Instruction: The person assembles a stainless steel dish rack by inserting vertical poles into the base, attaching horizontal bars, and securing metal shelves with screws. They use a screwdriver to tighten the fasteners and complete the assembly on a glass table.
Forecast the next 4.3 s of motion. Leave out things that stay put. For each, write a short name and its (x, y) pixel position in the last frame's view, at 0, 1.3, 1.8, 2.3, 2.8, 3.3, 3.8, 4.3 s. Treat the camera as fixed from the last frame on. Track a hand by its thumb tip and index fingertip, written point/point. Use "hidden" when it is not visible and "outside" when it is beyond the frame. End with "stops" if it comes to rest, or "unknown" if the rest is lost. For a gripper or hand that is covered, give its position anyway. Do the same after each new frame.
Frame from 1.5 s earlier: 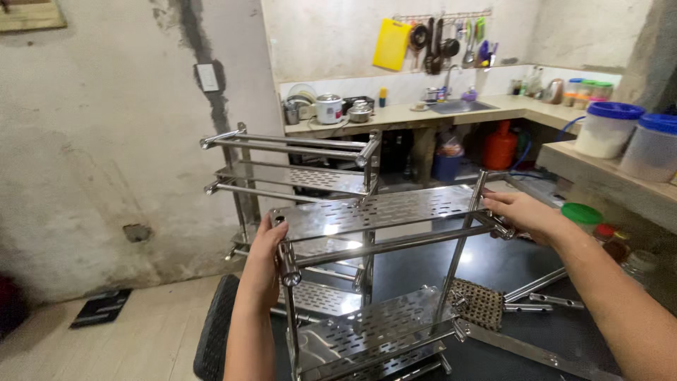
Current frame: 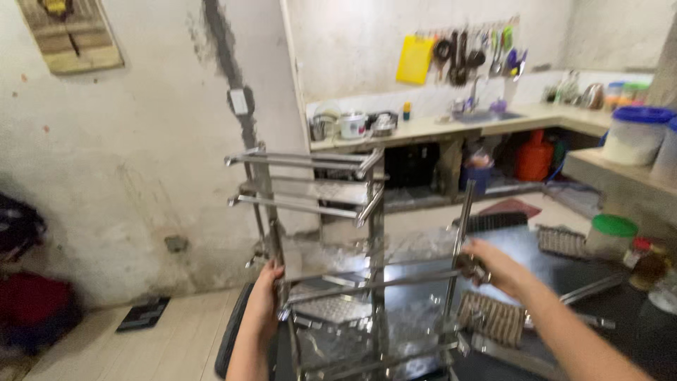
perforated steel shelf: (372, 252) (410, 262) stops
long steel rod: (587, 289) (587, 289) (587, 289) (587, 289) (587, 289) (587, 289) (570, 280) (566, 262)
long steel rod: (591, 293) (591, 293) (591, 293) (591, 293) (591, 293) (591, 293) (579, 285) (612, 297)
left hand: (279, 270)/(279, 258) (301, 245)/(285, 218) (328, 243)/(313, 224) (320, 258)/(318, 250) (500, 321)/(500, 309) (543, 362)/(541, 354) outside/(522, 380) outside
right hand: (462, 246)/(460, 252) (531, 208)/(528, 189) (532, 228)/(547, 200) (516, 262)/(509, 263) (562, 359)/(562, 351) (530, 315)/(524, 312) (527, 309)/(517, 306) (538, 300)/(523, 289)

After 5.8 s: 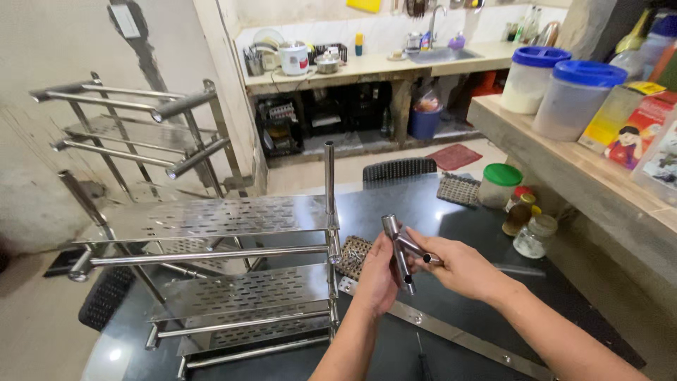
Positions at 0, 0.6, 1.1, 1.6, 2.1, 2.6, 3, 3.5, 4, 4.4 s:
long steel rod: (408, 242) (534, 284) (560, 252) (583, 255) (539, 220) (480, 200) (456, 204) (509, 175) (525, 169) (542, 189)
long steel rod: (434, 259) (552, 331) (599, 317) (622, 335) (588, 259) (637, 174) (573, 239) (533, 261) (568, 250) (587, 254)
short steel connector tube: (399, 254) (395, 242) (400, 224) (403, 224) (392, 231) (384, 228) (377, 220) (379, 211) (382, 204) (390, 202)
left hand: (385, 235)/(401, 225) (381, 222)/(399, 219) (404, 225)/(408, 206) (407, 226)/(416, 217) (391, 211)/(399, 215) (374, 207)/(385, 213) (370, 205)/(381, 210) (364, 192)/(381, 202) (369, 184)/(385, 195) (379, 181)/(394, 194)
right hand: (420, 265)/(405, 228) (434, 252)/(415, 219) (452, 251)/(423, 213) (439, 252)/(424, 222) (454, 213)/(429, 189) (661, 148)/outside (554, 200)/(559, 170) (411, 245)/(411, 234) (412, 241)/(415, 224) (415, 242)/(423, 229)

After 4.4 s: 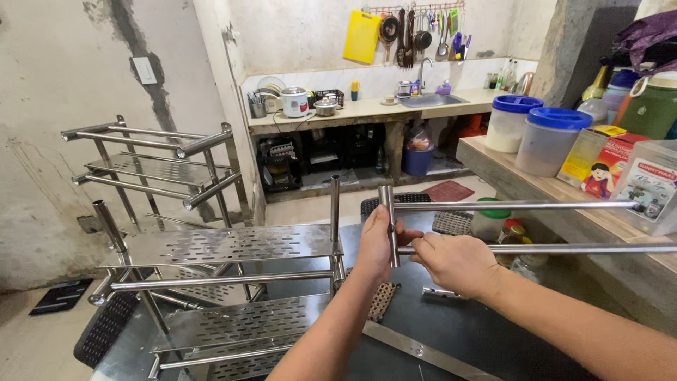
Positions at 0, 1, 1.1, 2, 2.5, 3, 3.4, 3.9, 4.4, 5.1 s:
long steel rod: (510, 206) (551, 225) (552, 225) (546, 194) (414, 238) (379, 297) (368, 315) (416, 279) (429, 274) (511, 308)
long steel rod: (540, 250) (544, 268) (539, 266) (573, 240) (449, 253) (403, 302) (399, 316) (432, 297) (482, 293) (506, 236)
short steel connector tube: (389, 226) (400, 225) (400, 224) (394, 226) (406, 338) (386, 346) (395, 346) (411, 345) (432, 345) (542, 360)
short steel connector tube: (442, 293) (442, 293) (442, 293) (442, 293) (442, 293) (442, 293) (442, 295) (442, 227) (429, 204) (393, 196)
left hand: (379, 207)/(392, 218) (386, 199)/(409, 214) (390, 202)/(413, 208) (386, 204)/(402, 196) (445, 243)/(419, 207) (395, 288)/(392, 293) (379, 301)/(375, 285) (415, 249)/(389, 232) (432, 211)/(430, 192) (397, 196)/(394, 155)
right hand: (413, 260)/(420, 249) (419, 260)/(420, 253) (421, 263)/(418, 252) (469, 255)/(470, 243) (427, 317)/(427, 312) (435, 326)/(431, 323) (459, 315)/(453, 305) (459, 246)/(466, 228) (481, 296)/(476, 276) (496, 234)/(482, 202)

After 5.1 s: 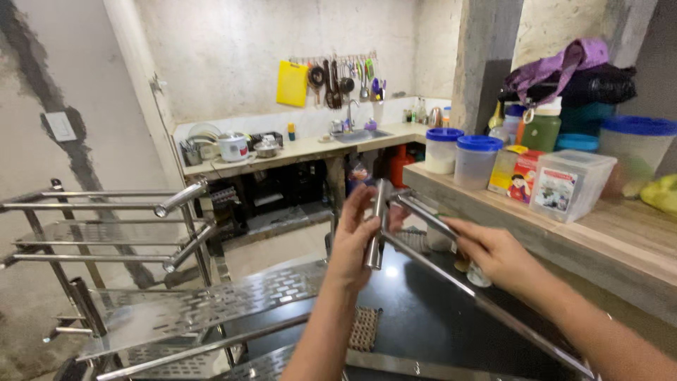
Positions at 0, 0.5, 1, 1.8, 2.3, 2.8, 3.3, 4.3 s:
long steel rod: (481, 302) (474, 270) (483, 277) (474, 272) (487, 265) (456, 268) (483, 283) (471, 281)
long steel rod: (465, 243) (476, 227) (483, 233) (483, 228) (489, 218) (478, 217) (498, 236) (501, 250)
short steel connector tube: (513, 339) (593, 327) (620, 293) (624, 254) (651, 230) (633, 224) (634, 258) (629, 275)
short steel connector tube: (378, 224) (371, 224) (369, 236) (361, 256) (357, 258) (350, 260) (356, 257) (359, 259)
left hand: (379, 223)/(368, 188) (361, 205)/(375, 202) (360, 210)/(377, 215) (347, 222)/(366, 229) (336, 224)/(365, 231) (331, 226)/(356, 232) (339, 222)/(362, 232) (341, 222)/(362, 235)
right hand: (458, 243)/(442, 219) (447, 218)/(428, 203) (443, 230)/(425, 218) (417, 235)/(398, 221) (413, 236)/(398, 228) (407, 245)/(385, 224) (419, 245)/(401, 234) (434, 238)/(417, 225)

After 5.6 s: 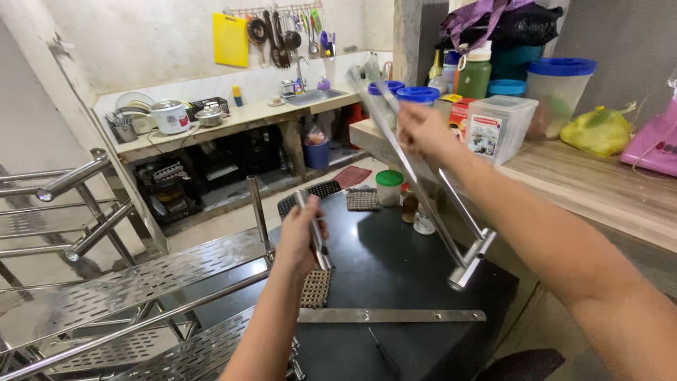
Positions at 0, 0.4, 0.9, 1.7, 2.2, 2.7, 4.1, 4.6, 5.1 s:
long steel rod: (410, 175) (415, 162) (382, 159) (336, 153) (326, 163) (349, 193) (398, 229) (394, 214) (408, 250)
long steel rod: (428, 153) (435, 157) (421, 158) (353, 163) (355, 145) (373, 169) (402, 211) (411, 231) (413, 217)
short steel connector tube: (472, 259) (451, 264) (409, 263) (405, 253) (429, 217) (447, 231) (445, 306) (435, 308) (485, 295)
short steel connector tube: (313, 230) (344, 244) (349, 270) (376, 257) (378, 239) (356, 225) (345, 216) (328, 210) (332, 216)
left hand: (311, 198)/(315, 207) (351, 215)/(350, 222) (366, 247)/(362, 249) (398, 251)/(390, 247) (397, 220)/(396, 218) (361, 194)/(358, 196) (311, 199)/(331, 194) (290, 202)/(311, 199) (311, 199)/(324, 196)
right hand: (400, 116)/(398, 106) (418, 102)/(409, 94) (410, 108)/(409, 99) (326, 167)/(330, 135) (466, 191)/(461, 194) (452, 231)/(444, 224) (397, 208)/(387, 206) (386, 190)/(376, 190) (410, 220)/(402, 220)

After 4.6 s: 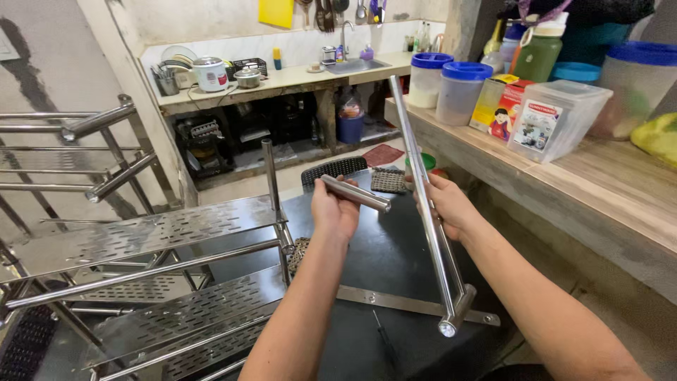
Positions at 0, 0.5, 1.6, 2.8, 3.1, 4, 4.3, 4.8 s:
long steel rod: (425, 206) (435, 247) (422, 260) (472, 247) (462, 202) (165, 142) (180, 158) (189, 169)
long steel rod: (441, 228) (445, 212) (471, 230) (474, 201) (444, 146) (170, 129) (182, 148) (193, 156)
short steel connector tube: (457, 311) (515, 307) (582, 271) (588, 232) (537, 215) (348, 150) (277, 126) (286, 144)
short steel connector tube: (355, 194) (358, 200) (339, 205) (346, 210) (287, 184) (28, 161) (34, 181) (49, 182)
left hand: (317, 181)/(338, 180) (339, 181)/(353, 179) (355, 190)/(357, 181) (355, 185)/(357, 183) (292, 158)/(295, 153) (35, 206)/(17, 159) (51, 208)/(27, 153) (75, 207)/(61, 165)
right hand: (420, 180)/(408, 179) (442, 216)/(432, 214) (432, 232)/(420, 200) (390, 253)/(362, 225) (392, 222)/(357, 192) (203, 143)/(199, 128) (223, 157)/(220, 143) (214, 172)/(215, 154)

